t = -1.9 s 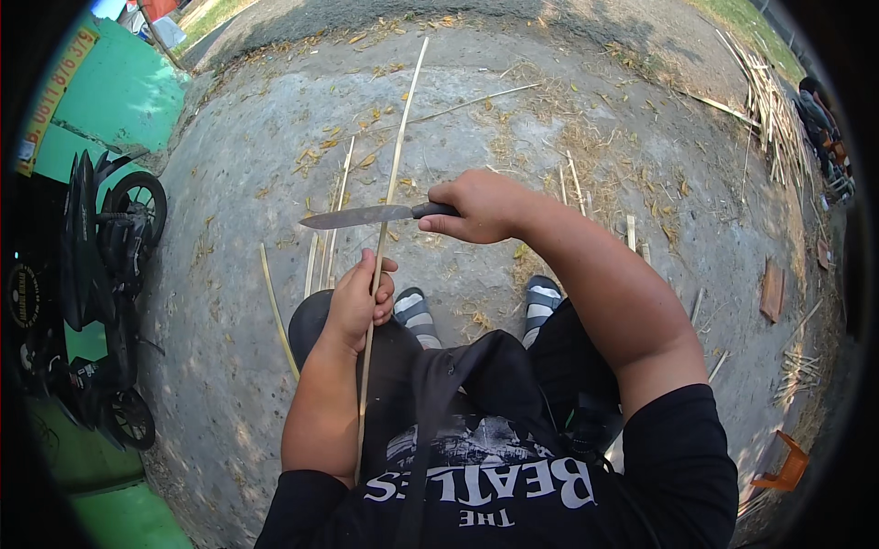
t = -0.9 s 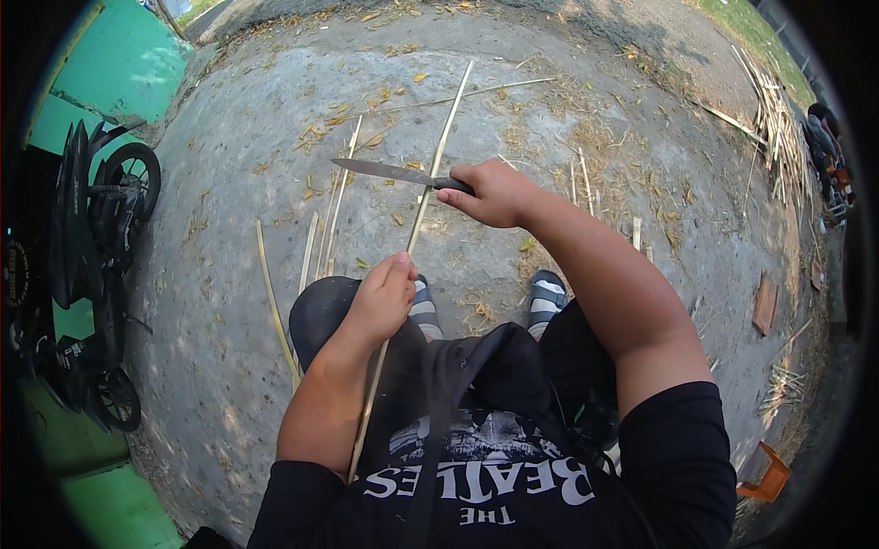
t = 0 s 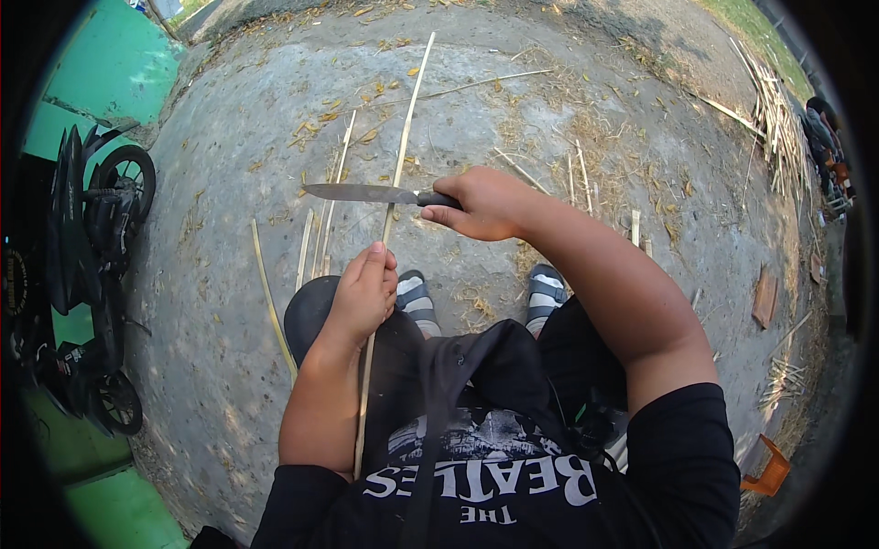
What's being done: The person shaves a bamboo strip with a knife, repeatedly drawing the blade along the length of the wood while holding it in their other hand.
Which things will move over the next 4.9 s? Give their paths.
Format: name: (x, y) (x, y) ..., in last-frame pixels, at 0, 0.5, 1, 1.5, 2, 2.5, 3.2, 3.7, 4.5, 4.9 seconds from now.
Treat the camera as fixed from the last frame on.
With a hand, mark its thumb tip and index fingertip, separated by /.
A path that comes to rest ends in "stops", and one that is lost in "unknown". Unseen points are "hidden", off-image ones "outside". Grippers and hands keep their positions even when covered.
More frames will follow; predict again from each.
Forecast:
black-handled knife: (387, 195) (396, 171) (416, 158) (408, 164) (392, 197) (391, 193) (420, 142) (415, 143) (448, 105) (442, 122)
long bamboo strip: (385, 244) (388, 248) (395, 253) (395, 251) (403, 249) (390, 246) (410, 250) (400, 239) (413, 243) (416, 246)
left hand: (379, 241)/(396, 267) (378, 242)/(397, 268) (423, 273)/(409, 273) (426, 288)/(409, 275) (429, 291)/(412, 276) (420, 288)/(402, 272) (432, 305)/(418, 285) (424, 300)/(409, 281) (426, 313)/(417, 288) (425, 314)/(417, 290)
right hand: (433, 204)/(457, 198) (434, 202)/(459, 194) (449, 195)/(464, 189) (448, 204)/(457, 199) (458, 203)/(459, 194) (458, 204)/(459, 197) (476, 173)/(482, 171) (474, 168)/(479, 165) (501, 152)/(501, 149) (490, 158)/(493, 155)

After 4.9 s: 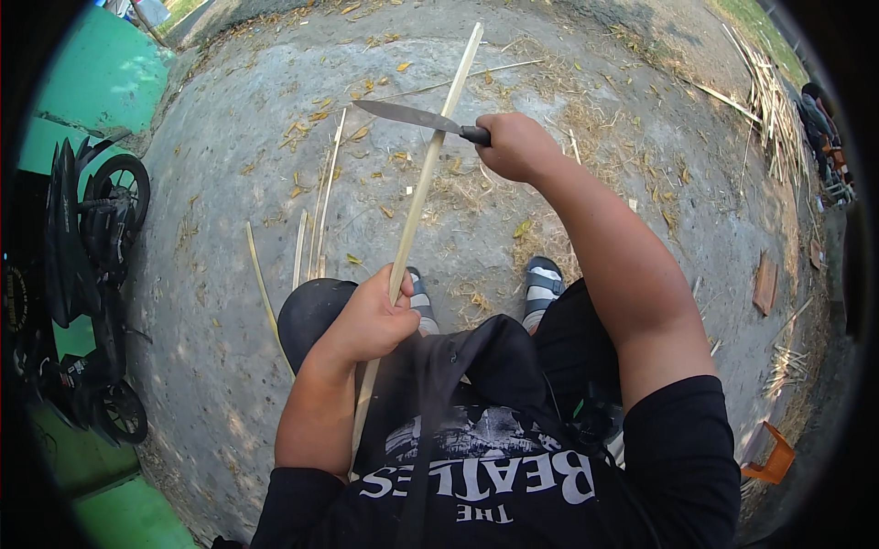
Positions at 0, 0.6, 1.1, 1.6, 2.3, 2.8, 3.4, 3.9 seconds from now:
black-handled knife: (426, 119) (405, 139) (400, 130) (398, 168) (429, 110) (412, 128) (389, 173) (382, 153)
long bamboo strip: (405, 246) (389, 242) (382, 239) (388, 238) (403, 237) (410, 243) (392, 236) (392, 230)
left hand: (418, 314)/(408, 290) (410, 300)/(398, 280) (409, 302)/(396, 278) (413, 301)/(399, 278) (421, 311)/(408, 285) (424, 316)/(416, 291) (412, 300)/(401, 276) (415, 295)/(401, 272)
right hand: (477, 152)/(480, 150) (457, 179)/(463, 175) (457, 171)/(459, 168) (462, 175)/(464, 170) (476, 151)/(480, 149) (475, 156)/(474, 154) (452, 191)/(460, 187) (432, 188)/(446, 181)

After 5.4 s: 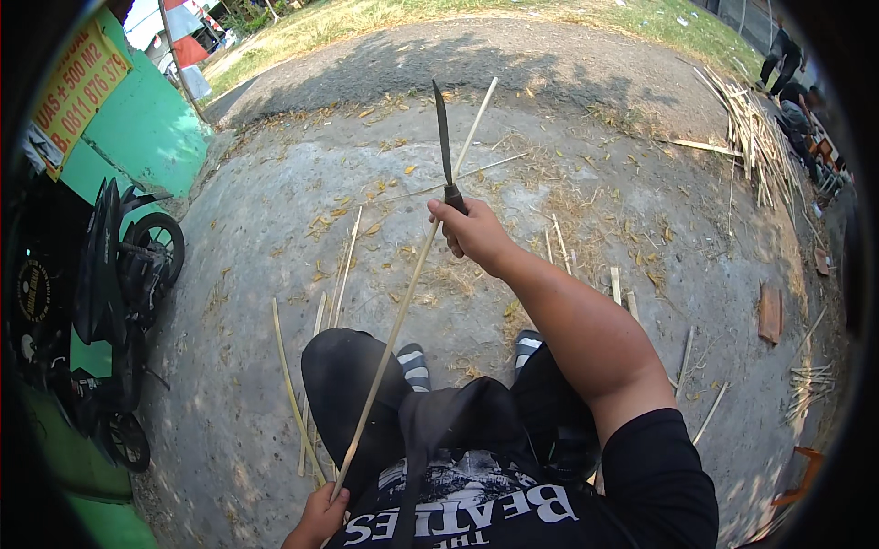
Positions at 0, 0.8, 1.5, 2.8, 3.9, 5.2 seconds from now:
black-handled knife: (446, 151) (370, 299) (356, 313) (374, 274) (365, 325) (380, 297)
long bamboo strip: (412, 284) (371, 268) (375, 281) (372, 282) (387, 269) (382, 272)
left hand: (348, 490)/(343, 496) (326, 428)/(337, 449) (329, 428)/(338, 453) (338, 427)/(335, 445) stops
right hand: (429, 203)/(439, 225) (402, 310)/(418, 302) (393, 318)/(412, 307) (401, 292)/(421, 288) (410, 320)/(412, 306) (422, 298)/(429, 294)

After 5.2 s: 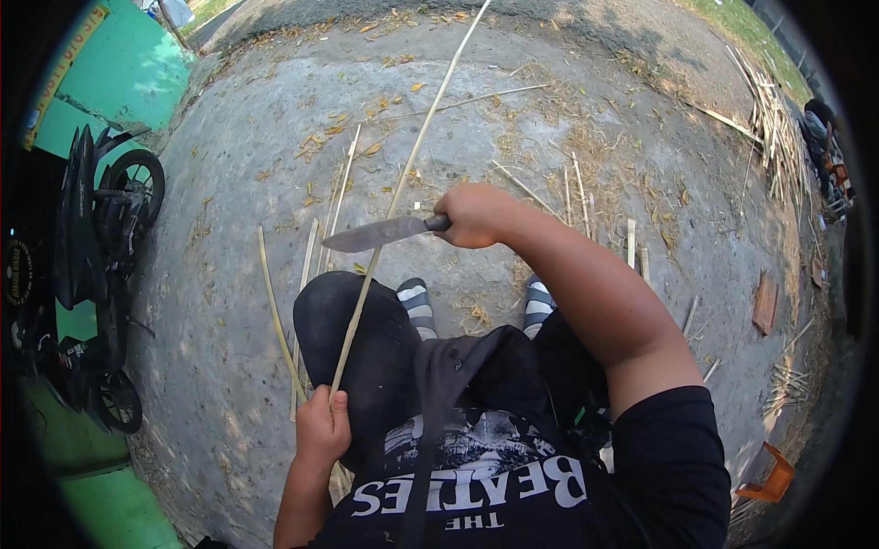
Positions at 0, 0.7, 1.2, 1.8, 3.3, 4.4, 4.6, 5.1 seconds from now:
black-handled knife: (390, 231) (384, 235) (391, 217) (422, 188) (416, 191) (424, 180) (415, 172) (378, 254)
long bamboo strip: (394, 202) (394, 205) (399, 206) (405, 215) hidden (404, 223) (396, 219) (385, 216)
right hand: (440, 235)/(446, 230) (446, 241)/(452, 236) (451, 233)/(456, 227) (479, 217)/(476, 216) (472, 222)/(473, 222) (475, 218)/(478, 215) (465, 216)/(473, 208) (427, 259)/(442, 242)

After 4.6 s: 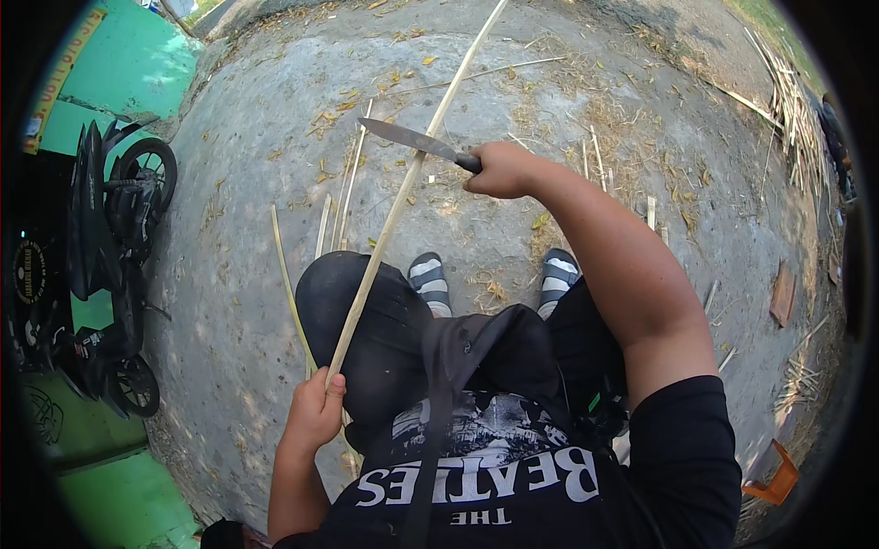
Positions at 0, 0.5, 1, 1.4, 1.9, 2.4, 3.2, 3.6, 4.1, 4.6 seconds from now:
black-handled knife: (423, 143) (384, 227) (385, 192) (388, 173) (405, 151) (378, 199) (389, 187) (396, 177) (419, 157) (420, 145)
long bamboo strip: (404, 191) (392, 188) (392, 174) (389, 192) (400, 187) (401, 186) (401, 199) (400, 193) (410, 189) (407, 184)
right hand: (476, 186)/(484, 179) (434, 231)/(450, 214) (424, 205)/(453, 211) (425, 197)/(450, 207) (442, 173)/(461, 184) (425, 197)/(451, 210) (437, 183)/(472, 204) (441, 179)/(482, 200) (456, 157)/(486, 185) (454, 166)/(483, 188)

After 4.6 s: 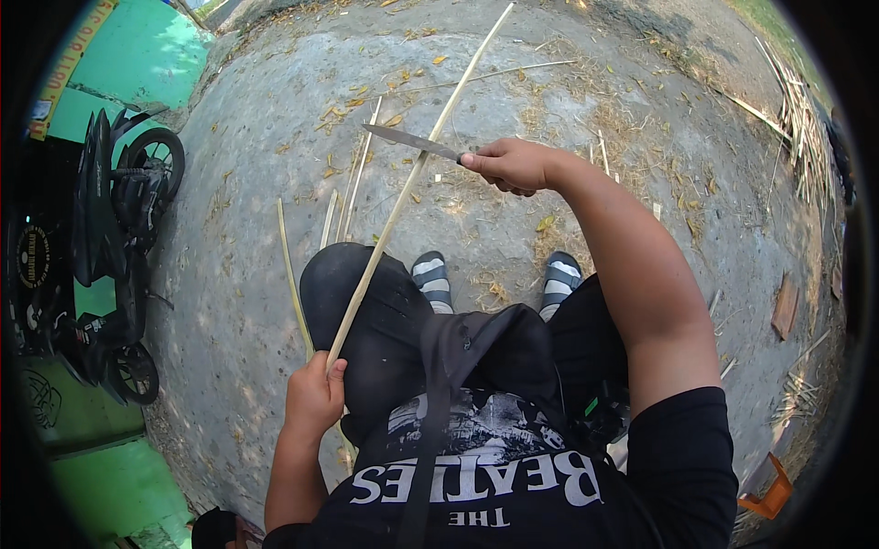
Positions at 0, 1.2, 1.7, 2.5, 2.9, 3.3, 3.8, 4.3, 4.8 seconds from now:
black-handled knife: (424, 144) (419, 157) (419, 153) (408, 149) (407, 176) (398, 179) (419, 144) (444, 145) (430, 144)
right hand: (458, 165)/(487, 189) (458, 165)/(484, 183) (463, 177)/(476, 169) (453, 166)/(477, 171) (453, 181)/(480, 177) (443, 185)/(472, 183) (454, 170)/(477, 171) (466, 162)/(488, 168) (458, 172)/(481, 176)

